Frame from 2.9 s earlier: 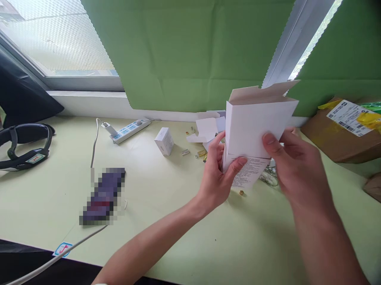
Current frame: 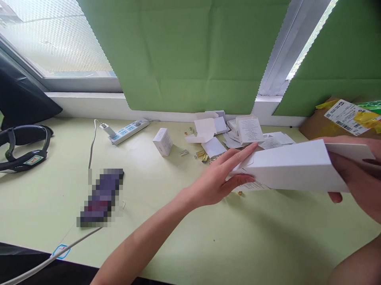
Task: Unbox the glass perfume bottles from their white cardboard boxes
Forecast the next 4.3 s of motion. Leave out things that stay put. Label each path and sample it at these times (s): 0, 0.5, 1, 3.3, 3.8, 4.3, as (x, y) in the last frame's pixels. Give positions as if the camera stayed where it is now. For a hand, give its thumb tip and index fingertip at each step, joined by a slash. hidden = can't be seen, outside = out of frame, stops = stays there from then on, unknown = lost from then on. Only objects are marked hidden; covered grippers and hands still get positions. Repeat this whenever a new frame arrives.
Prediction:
white printed perfume box with red picture: (251, 176) (255, 184) (258, 207) (248, 205) (248, 206) (256, 212)
white cardboard box liner: hidden hidden (292, 203) (274, 214) (274, 216) (271, 208)
left hand: (253, 181)/(262, 145) (257, 189)/(270, 152) (271, 221)/(259, 186) (245, 219)/(248, 202) (241, 218)/(246, 199) (245, 217)/(247, 197)

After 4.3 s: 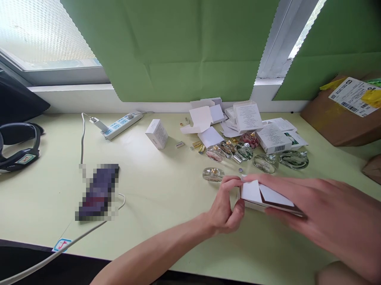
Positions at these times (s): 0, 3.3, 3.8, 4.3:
white printed perfume box with red picture: (253, 201) (260, 192) (262, 193) (260, 190)
white cardboard box liner: (268, 196) (264, 186) stops
left hand: (242, 206)/(244, 187) (252, 203)/(249, 181) (256, 206)/(251, 184) (253, 205)/(254, 190)

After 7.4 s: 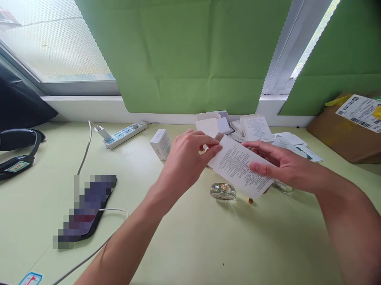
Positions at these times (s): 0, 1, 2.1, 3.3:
white printed perfume box with red picture: (241, 167) (243, 167) (239, 159) hidden
left hand: (219, 146)/(222, 150) (221, 148)/(228, 148) (228, 151)/(236, 152) (227, 175)/(219, 139)
right hand: (250, 168)/(239, 143) (249, 175)/(237, 146) (240, 172)/(232, 147) unknown

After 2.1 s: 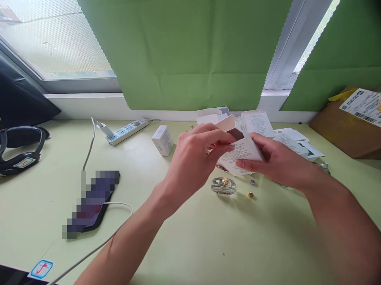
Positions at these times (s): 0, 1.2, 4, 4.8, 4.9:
white printed perfume box with red picture: (239, 152) hidden (371, 192) stops
clear oval glass perfume bottle: (224, 186) (224, 186) (194, 167) (188, 161) (188, 161)
pinkish oval glass perfume bottle: (224, 164) (224, 164) (224, 164) (230, 159) (246, 155)
left hand: (228, 145)/(237, 145) (227, 168)/(220, 134) (193, 170)/(192, 163) (202, 161)/(204, 151) (217, 180)/(217, 173)

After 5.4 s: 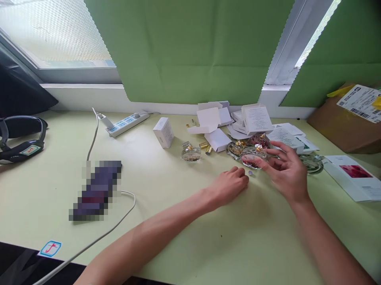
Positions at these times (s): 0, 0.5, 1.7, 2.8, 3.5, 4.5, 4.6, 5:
pinkish oval glass perfume bottle: (254, 159) (234, 170) (229, 173) stops
small gold bottle collar: (243, 170) (238, 153) (231, 167) stops
left hand: (247, 184)/(245, 187) (237, 154)/(236, 153) (237, 163)/(236, 166) (239, 161)/(240, 161) (238, 161)/(240, 161) stops
right hand: (258, 159)/(270, 142) (237, 172)/(245, 154) (233, 175)/(238, 159) stops

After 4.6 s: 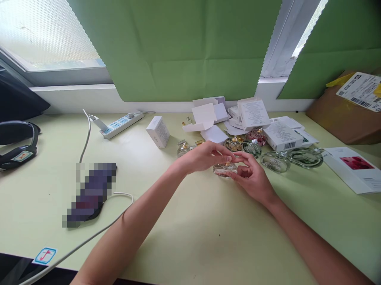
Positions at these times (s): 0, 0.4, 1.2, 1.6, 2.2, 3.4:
gold perfume cap: hidden hidden (207, 147) (207, 147) hidden (228, 164)
left hand: (234, 159)/(236, 160) (234, 159)/(235, 161) (199, 130)/(200, 131) (206, 155)/(206, 157) (210, 158)/(211, 157) (239, 153)/(236, 163)

